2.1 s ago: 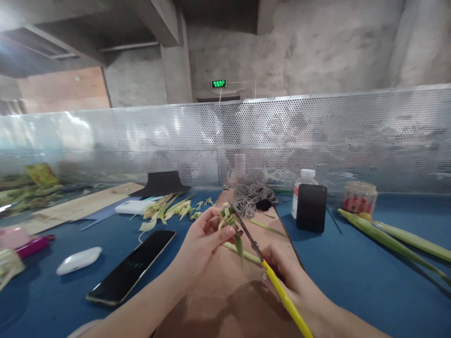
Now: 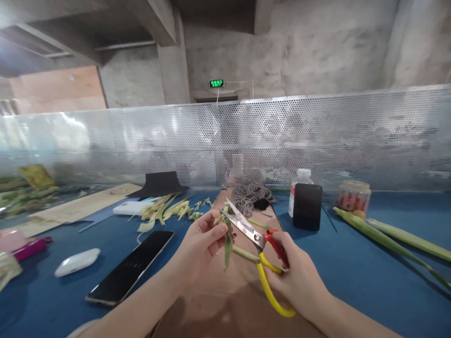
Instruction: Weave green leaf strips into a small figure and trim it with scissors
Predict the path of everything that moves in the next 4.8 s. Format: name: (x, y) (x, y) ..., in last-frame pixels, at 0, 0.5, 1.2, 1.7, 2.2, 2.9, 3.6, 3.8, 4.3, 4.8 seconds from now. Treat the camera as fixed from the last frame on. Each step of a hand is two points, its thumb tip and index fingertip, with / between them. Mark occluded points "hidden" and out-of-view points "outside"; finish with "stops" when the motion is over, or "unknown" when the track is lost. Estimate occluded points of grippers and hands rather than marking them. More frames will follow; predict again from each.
yellow and red handled scissors: (263, 246) (261, 242) (260, 220) (257, 233) (250, 238) (264, 220) (250, 248) stops
woven green leaf figure: (228, 230) (226, 228) (219, 221) (217, 221) (211, 221) (229, 232) (237, 257) stops
left hand: (229, 224)/(222, 223) (229, 223)/(222, 221) (222, 224)/(223, 221) (212, 216)/(221, 213) (212, 226)/(211, 224) (225, 244)/(227, 228) (230, 264)/(233, 254) (230, 267)/(235, 255) stops
right hand: (265, 259)/(265, 240) (263, 257)/(264, 237) (259, 238)/(267, 220) (257, 249)/(264, 226) (251, 254)/(258, 229) (261, 235)/(269, 218) (240, 267)/(250, 241) (239, 274)/(250, 244) (239, 277)/(251, 246) (243, 278)/(253, 245)

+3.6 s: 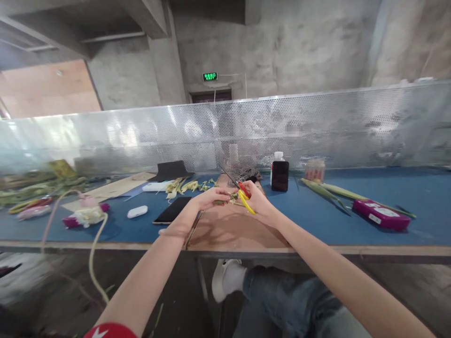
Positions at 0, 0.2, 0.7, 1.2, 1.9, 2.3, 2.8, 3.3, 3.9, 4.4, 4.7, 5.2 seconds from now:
woven green leaf figure: (233, 196) (232, 197) (233, 197) (233, 195) (224, 181) (221, 179) stops
left hand: (229, 199)/(231, 196) (230, 200)/(232, 196) (230, 201)/(233, 197) (230, 201)/(233, 197) (224, 185)/(222, 183) (223, 182)/(221, 182) stops
right hand: (235, 199)/(240, 188) (234, 201)/(240, 189) (234, 201)/(240, 189) (236, 201)/(241, 189) (240, 190)/(243, 195) (236, 194)/(241, 198) (235, 195)/(239, 199) stops

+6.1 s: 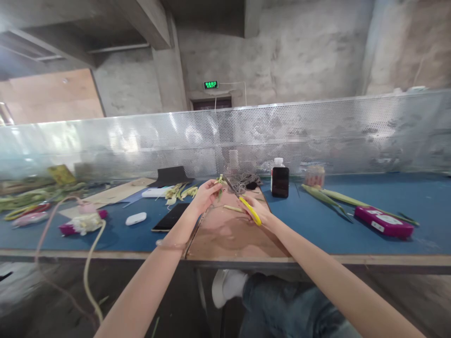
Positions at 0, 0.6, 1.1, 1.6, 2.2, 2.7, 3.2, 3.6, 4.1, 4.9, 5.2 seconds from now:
yellow and red handled scissors: (240, 197) (240, 196) (240, 195) (240, 194) (240, 195) (240, 195) (240, 195) (246, 188) (251, 187) (242, 195) (239, 196)
right hand: (236, 201)/(238, 205) (237, 203)/(244, 191) (238, 202)/(244, 191) (239, 202)/(245, 192) (238, 202)/(246, 193) (239, 202)/(246, 194) (239, 203)/(246, 194) (244, 196)/(251, 188) (247, 192)/(255, 188) (238, 201)/(242, 201) (232, 204)/(241, 197)

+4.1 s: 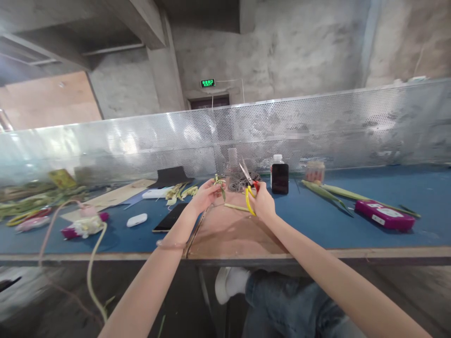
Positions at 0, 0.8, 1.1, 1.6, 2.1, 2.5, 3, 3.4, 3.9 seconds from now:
yellow and red handled scissors: (250, 185) (242, 193) (239, 194) (240, 193) (241, 192) (240, 192) (242, 194) (240, 197) (237, 201)
woven green leaf figure: (218, 183) (213, 181) (223, 188) (229, 191) (227, 190) (227, 190) (214, 183) (209, 180) (210, 180)
left hand: (220, 186)/(221, 181) (216, 182)/(215, 179) (227, 190)/(224, 189) (232, 191)/(229, 191) (231, 192)/(229, 190) (231, 192)/(228, 191) (215, 180)/(219, 179) (212, 176)/(211, 180) (209, 176)/(213, 176)
right hand: (247, 189)/(254, 185) (237, 199)/(241, 198) (231, 202)/(240, 195) (233, 201)/(240, 195) (235, 198)/(243, 193) (235, 197)/(242, 194) (237, 200)/(242, 201) (235, 202)/(242, 204) (234, 204)/(243, 204)

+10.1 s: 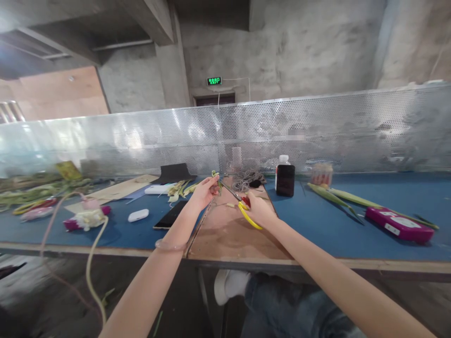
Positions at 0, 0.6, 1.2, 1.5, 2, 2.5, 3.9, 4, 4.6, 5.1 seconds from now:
yellow and red handled scissors: (240, 202) (240, 202) (240, 202) (240, 202) (242, 200) (250, 194) (243, 200) (244, 198) (245, 199) (253, 196)
woven green leaf figure: (216, 178) (216, 178) (216, 178) (217, 178) (217, 178) (212, 178) (211, 177) (211, 177) (212, 175) (228, 183)
left hand: (220, 177)/(216, 181) (219, 177)/(216, 181) (220, 180)/(217, 181) (221, 181)/(218, 182) (221, 181)/(218, 181) (220, 180)/(219, 174) (217, 178)/(214, 170) (217, 178)/(215, 170) (219, 178)/(216, 172) (231, 189)/(230, 184)
right hand: (238, 205)/(246, 203) (240, 203)/(247, 202) (239, 204)/(247, 202) (239, 204)/(247, 202) (241, 203)/(248, 201) (243, 195)/(248, 203) (235, 201)/(242, 207) (236, 201)/(243, 207) (240, 203)/(249, 203) (245, 197)/(248, 191)

